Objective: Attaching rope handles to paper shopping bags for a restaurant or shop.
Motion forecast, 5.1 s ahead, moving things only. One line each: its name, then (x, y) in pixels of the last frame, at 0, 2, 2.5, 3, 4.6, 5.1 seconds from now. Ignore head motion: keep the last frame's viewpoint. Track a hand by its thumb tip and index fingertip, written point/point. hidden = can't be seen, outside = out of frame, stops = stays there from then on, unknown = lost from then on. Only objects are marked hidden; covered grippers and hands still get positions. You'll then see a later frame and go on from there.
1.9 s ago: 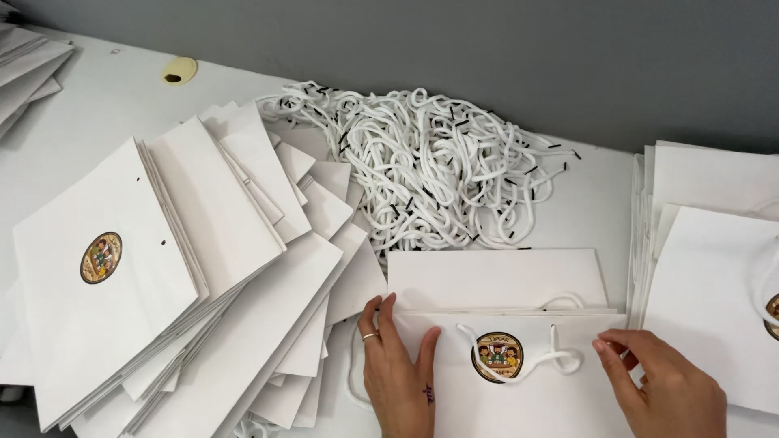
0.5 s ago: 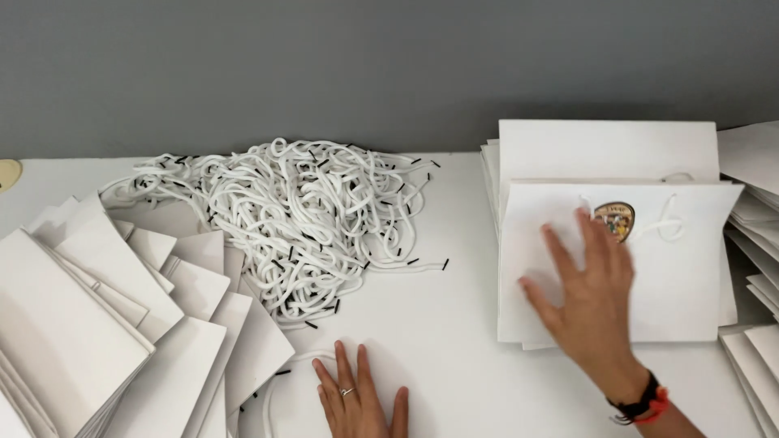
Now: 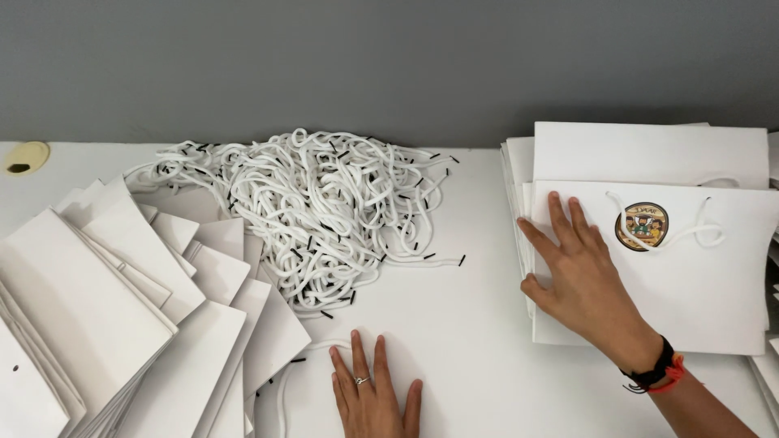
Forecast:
white paper bag with logo and looped rope handle: (651, 241) (652, 214) (650, 216) (651, 222) hidden hidden
left hand: (413, 383)/(375, 338) (511, 381)/(467, 315) (590, 269)/(520, 226) (576, 276)/(515, 238) (564, 256)/(522, 226) (532, 252)/(516, 227)
right hand: (523, 283)/(521, 220) (670, 334)/(698, 293) (687, 282)/(750, 246) unknown

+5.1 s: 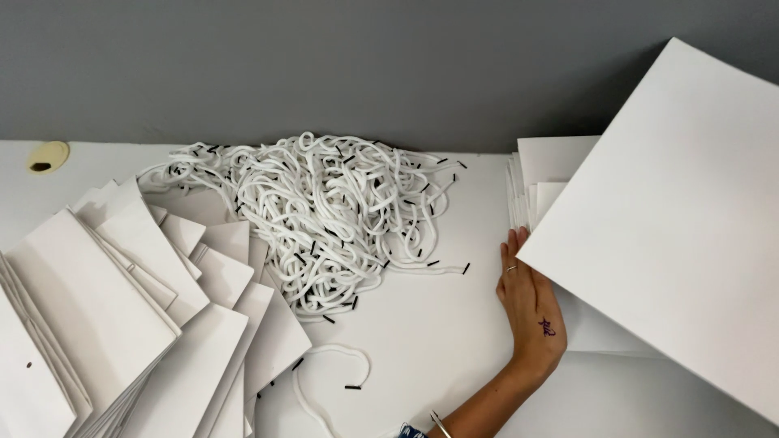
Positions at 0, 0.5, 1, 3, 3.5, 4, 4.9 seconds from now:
white paper bag with logo and looped rope handle: hidden (664, 227) (660, 261) (649, 286) (705, 212) (664, 213) (612, 243)
left hand: (541, 264)/(526, 236) (508, 201)/(514, 183) (506, 208)/(517, 193) (465, 187)/(528, 200) (624, 272)/(605, 235) (670, 322)/(669, 322) (526, 364)/(527, 343)

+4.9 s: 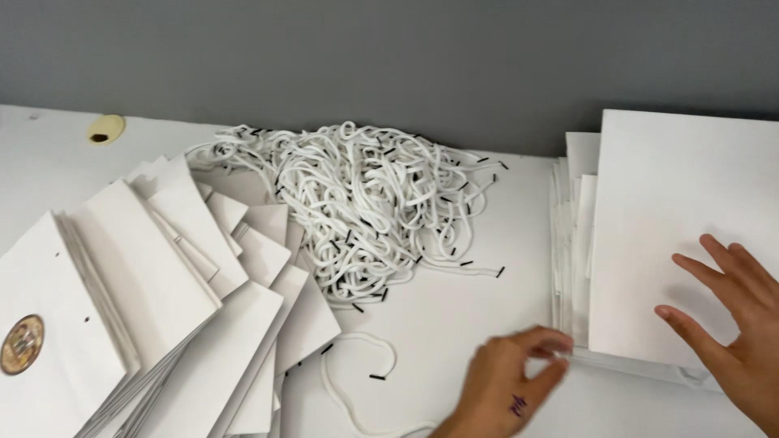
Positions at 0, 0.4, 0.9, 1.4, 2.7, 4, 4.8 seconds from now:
white paper bag with round logo and punched holes: (79, 304) (79, 304) (79, 304) (42, 308) (384, 316) (395, 343) (411, 366)
white rope handle with black tips: hidden (476, 266) (455, 261) (444, 263) (511, 271) (474, 255) (456, 248)
left hand: (566, 363)/(566, 342) (374, 278)/(370, 265) (247, 277)/(246, 266) (103, 337)/(93, 328) (415, 380)/(419, 356) (449, 374)/(446, 357) (444, 357)/(433, 348)
right hand: (659, 310)/(685, 264) (463, 318)/(459, 292) (491, 272)/(486, 258) (477, 283)/(470, 278) (498, 271)/(493, 267) (495, 340)/(486, 316) (513, 278)/(489, 269)

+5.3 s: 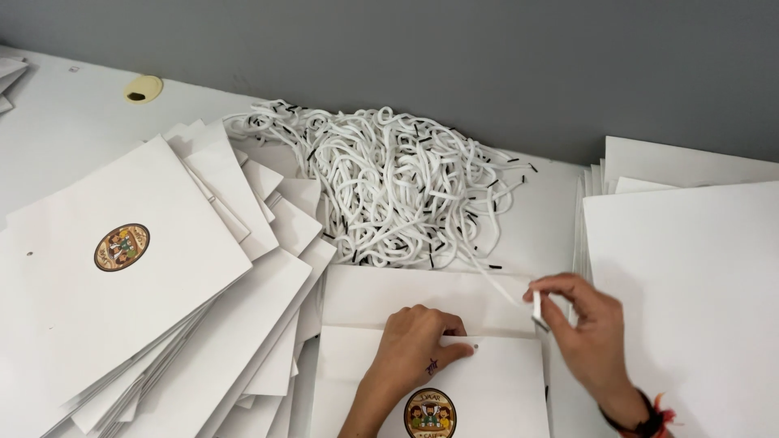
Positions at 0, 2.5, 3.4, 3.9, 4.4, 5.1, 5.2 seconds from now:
white paper bag with logo and looped rope handle: (691, 310) (702, 351) hidden hidden hidden hidden hidden
white rope handle with black tips: (493, 280) (492, 298) (496, 300) (492, 285) (498, 288) (501, 294) (501, 294)
left hand: (470, 357)/(459, 344) (485, 330)/(476, 327) (488, 330)/(478, 326) (477, 327)/(468, 325) (484, 356)/(476, 331) (481, 351)/(474, 330) (480, 350)/(475, 330)
right hand: (536, 304)/(527, 291) outside (681, 350)/(687, 334) (484, 340)/(480, 321) (504, 332)/(497, 321) (497, 344)/(494, 334) (494, 345)/(493, 336)

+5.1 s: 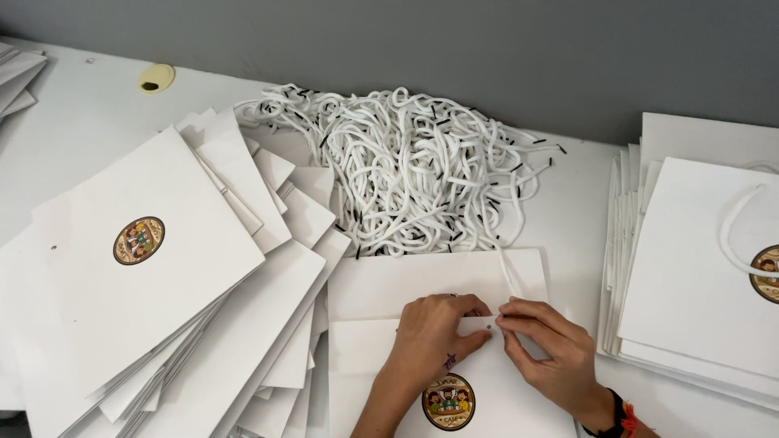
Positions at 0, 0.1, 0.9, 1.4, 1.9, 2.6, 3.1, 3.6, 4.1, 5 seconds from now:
white rope handle with black tips: (508, 277) (508, 278) (509, 281) (516, 267) (537, 254) (528, 283) (523, 286) (521, 289) stops
left hand: (488, 336)/(481, 315) (487, 336)/(482, 315) (485, 333)/(478, 317) (490, 336)/(480, 321) (492, 338)/(482, 322) (484, 330)/(476, 325) (486, 325)/(467, 340) (489, 348)/(470, 354) (491, 346)/(479, 346) (493, 349)/(477, 350)
right hand: (505, 328)/(501, 319) (502, 330)/(500, 321) (493, 334)/(496, 313) (525, 304)/(523, 291) (549, 281)/(541, 266) (495, 342)/(496, 330) (493, 357)/(494, 347) (503, 360)/(505, 359) (503, 353)/(501, 348) (503, 363)/(503, 359)

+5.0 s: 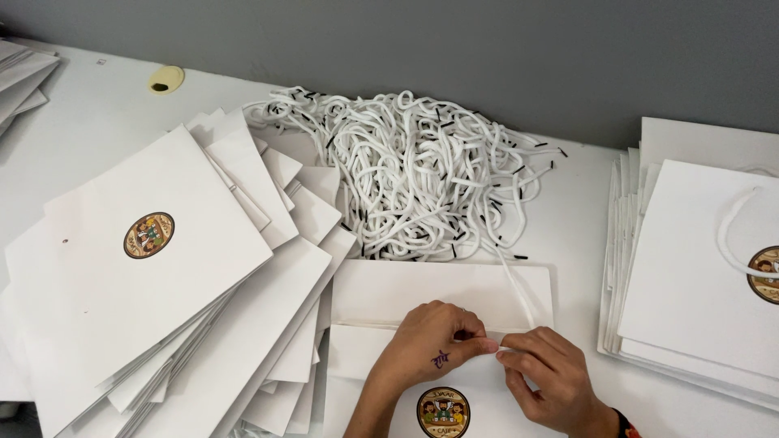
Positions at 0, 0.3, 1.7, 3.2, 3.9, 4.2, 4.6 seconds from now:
white paper bag with round logo and punched holes: (443, 369) (449, 365) (487, 353) stops
white rope handle with black tips: (521, 294) (529, 294) (536, 241) (529, 353) (518, 355) stops
left hand: (495, 349)/(480, 350) (501, 343)/(479, 343) (444, 346)/(443, 322) (442, 336)/(442, 332) (441, 332)/(446, 329) (440, 334)/(447, 329) (440, 339)/(443, 336)
right hand: (505, 363)/(505, 359) (519, 351)/(517, 349) (532, 235)/(531, 228) (464, 341)/(449, 335) (451, 343)/(447, 330) (451, 344)/(452, 334) (450, 350)/(447, 341)

